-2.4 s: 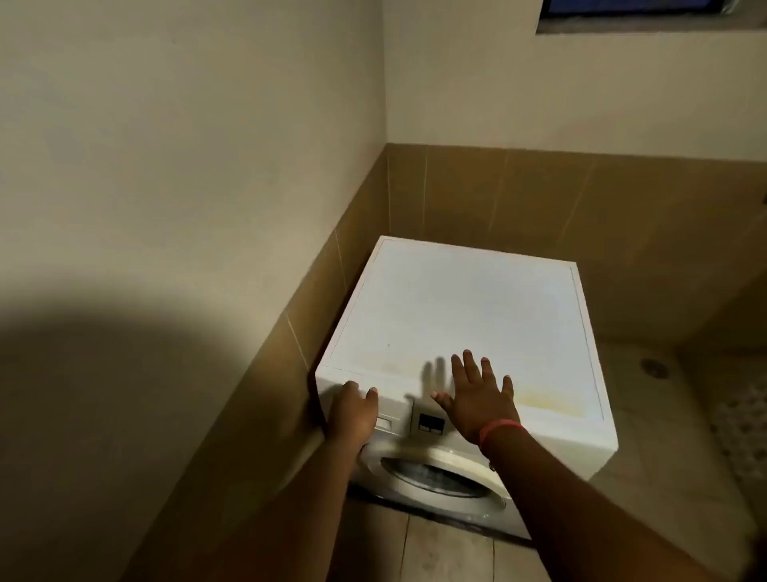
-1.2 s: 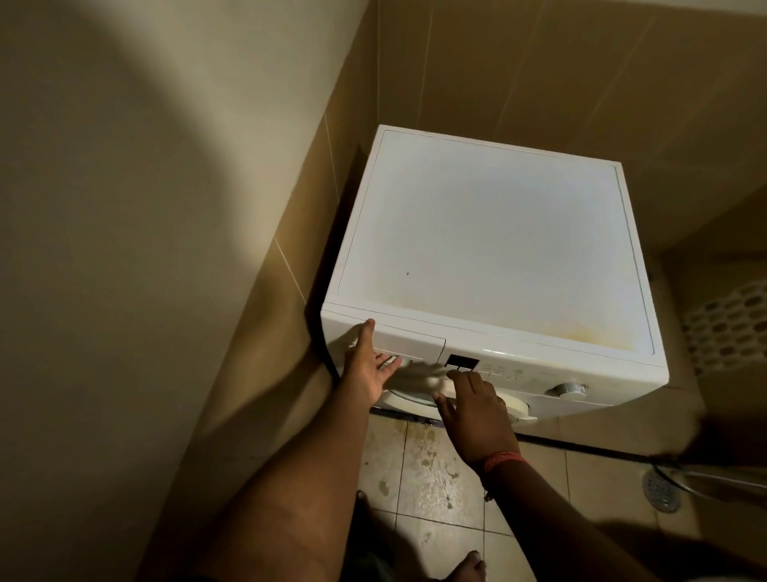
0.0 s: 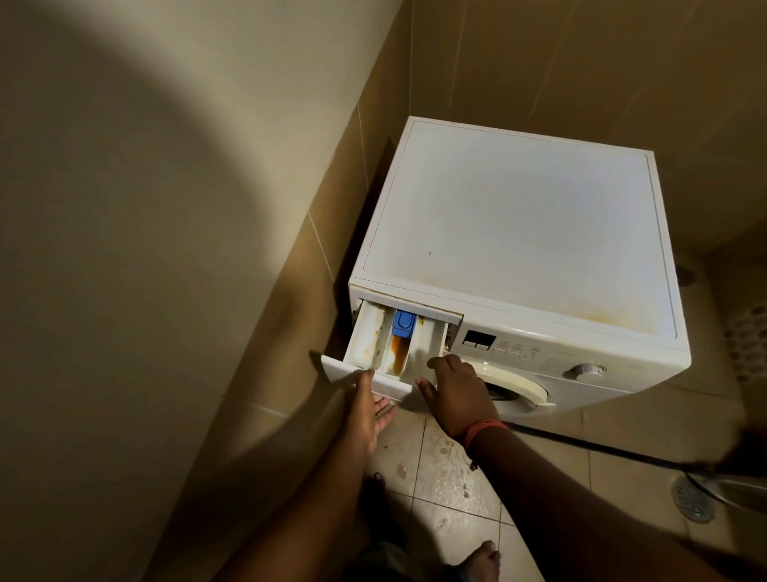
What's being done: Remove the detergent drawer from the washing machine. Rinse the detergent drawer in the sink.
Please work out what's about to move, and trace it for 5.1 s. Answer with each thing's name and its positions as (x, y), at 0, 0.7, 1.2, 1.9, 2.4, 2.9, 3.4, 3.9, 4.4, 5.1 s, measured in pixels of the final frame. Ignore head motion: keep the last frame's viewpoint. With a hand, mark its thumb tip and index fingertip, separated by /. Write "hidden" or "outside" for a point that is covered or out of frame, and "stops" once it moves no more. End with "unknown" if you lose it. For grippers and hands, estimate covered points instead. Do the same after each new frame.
white detergent drawer with blue insert: (393, 348) (393, 343) (393, 345) (399, 363) (404, 392) (483, 424) (657, 505) outside hidden hidden
left hand: (375, 372)/(376, 381) (359, 339)/(350, 336) (357, 341)/(356, 318) (358, 375)/(356, 353) (358, 408)/(354, 379) (428, 429)/(428, 404) (617, 445)/(611, 438) outside unknown
right hand: (419, 377)/(428, 363) (388, 353)/(397, 326) (397, 350)/(398, 324) (403, 375)/(402, 343) (422, 418)/(407, 383) (527, 431)/(518, 418) (716, 556)/(702, 533) outside unknown

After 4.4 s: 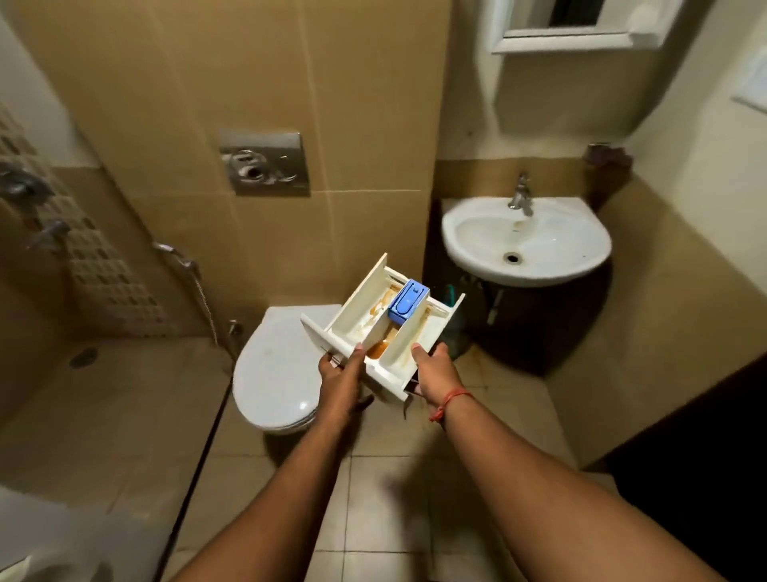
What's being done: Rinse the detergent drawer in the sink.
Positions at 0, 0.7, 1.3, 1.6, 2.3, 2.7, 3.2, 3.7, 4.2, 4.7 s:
white detergent drawer with blue insert: (386, 326) (536, 236) (537, 213) (543, 215) (536, 220) stops
left hand: (359, 345)/(338, 347) (511, 231)/(507, 232) (517, 202)/(510, 204) (521, 209)/(510, 209) (517, 214)/(507, 214) stops
right hand: (412, 345)/(417, 345) (554, 260)/(559, 270) (579, 222)/(571, 231) (570, 191)/(568, 202) (525, 172)/(524, 174) (534, 173)/(527, 172) (527, 233)/(523, 235) (534, 231)/(526, 235) (534, 224)/(531, 231) (519, 218)/(509, 218)

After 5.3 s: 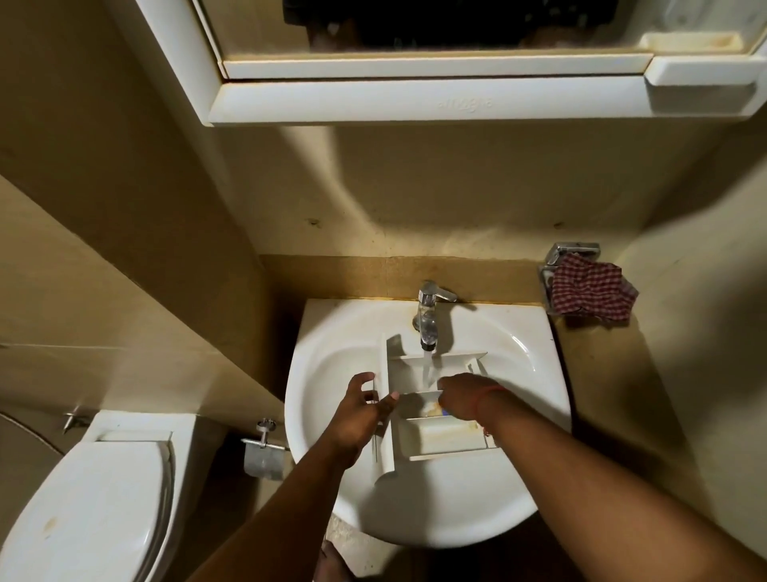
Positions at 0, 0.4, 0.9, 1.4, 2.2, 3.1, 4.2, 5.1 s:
white detergent drawer with blue insert: (428, 406) (427, 406) (427, 406) (426, 403) (426, 405) (404, 402) (390, 403) (414, 418)
left hand: (396, 393)/(379, 377) (396, 394)/(381, 379) (396, 392)/(378, 377) (394, 393)/(378, 376) (394, 392)/(377, 376) (360, 398)/(352, 382) (345, 428)/(329, 433) (340, 430)/(351, 432)
right hand: (449, 399)/(444, 392) (449, 401)/(446, 401) (450, 398)/(438, 400) (386, 374)/(366, 356) (416, 413)/(414, 420) (456, 390)/(452, 387) (454, 384)/(466, 382) (464, 392)/(462, 384)

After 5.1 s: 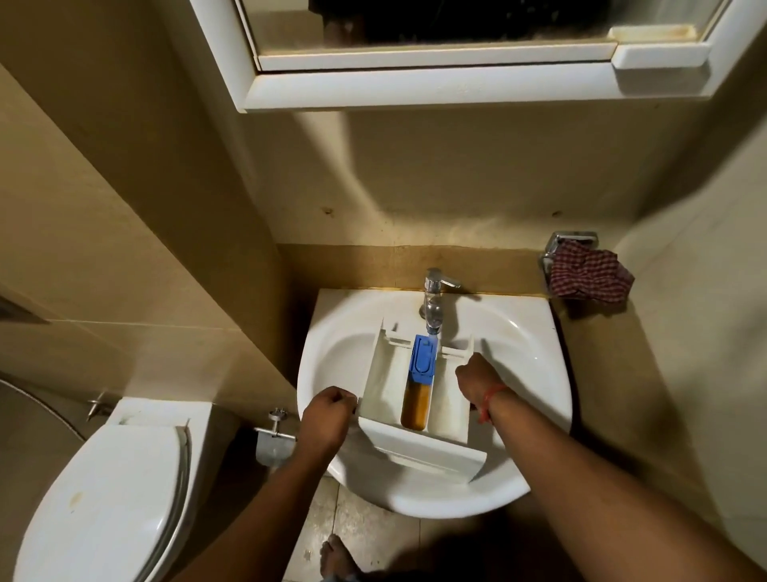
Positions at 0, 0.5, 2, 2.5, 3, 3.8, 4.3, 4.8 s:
white detergent drawer with blue insert: (418, 396) (429, 390) (427, 392) (427, 392) (427, 391) (429, 398) (421, 422) (423, 419)
left hand: (349, 403)/(359, 405) (384, 405)/(387, 383) (386, 407)/(390, 385) (386, 406)/(388, 383) (385, 404)/(388, 381) (384, 404)/(385, 400) (365, 421)/(374, 427) (369, 429)/(376, 434)
right hand: (467, 374)/(465, 368) (470, 352)/(481, 328) (411, 422)/(413, 415) (413, 410)/(411, 400) (412, 416)/(413, 404) (476, 385)/(483, 368) (463, 382)/(462, 398) (473, 354)/(483, 387)

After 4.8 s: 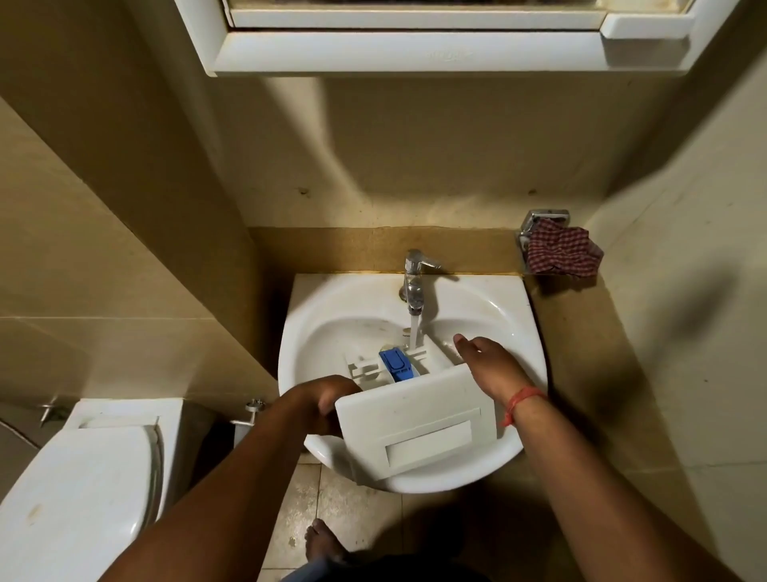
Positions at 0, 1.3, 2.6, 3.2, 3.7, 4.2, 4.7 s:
white detergent drawer with blue insert: (410, 398) (405, 370) (400, 369) stops
left hand: (356, 411)/(364, 416) (332, 387)/(308, 379) (357, 383)/(355, 373) stops
right hand: (457, 332)/(467, 364) (445, 363)/(442, 330) (403, 361)/(402, 353) (384, 358)/(378, 344) (405, 358)/(404, 353) (381, 364)/(371, 353) (414, 345)/(412, 328)

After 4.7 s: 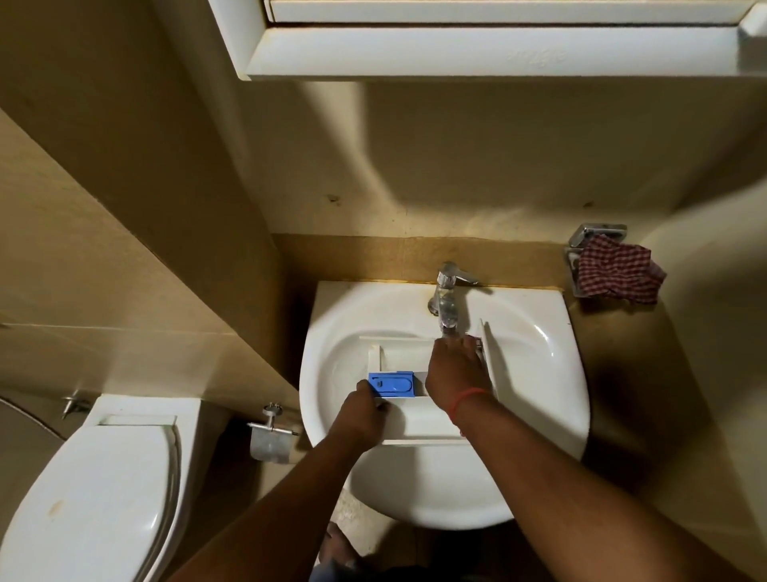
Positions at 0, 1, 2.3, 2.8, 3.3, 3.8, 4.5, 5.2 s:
white detergent drawer with blue insert: (427, 389) (428, 387) (457, 395) (498, 389) (454, 395) (444, 390) (440, 387) (445, 394)
left hand: (383, 402)/(376, 388) (383, 400)/(376, 386) (410, 397)/(399, 379) (430, 408)/(417, 436) (406, 388)/(408, 381) (404, 378)/(391, 357) (399, 383)/(397, 361) (407, 382)/(406, 389)
right hand: (445, 366)/(443, 346) (445, 374)/(450, 352) (503, 373)/(514, 363) (516, 366)/(582, 329) (491, 424)/(490, 442) (487, 411)/(471, 409) (426, 417)/(423, 393) (431, 414)/(431, 405)

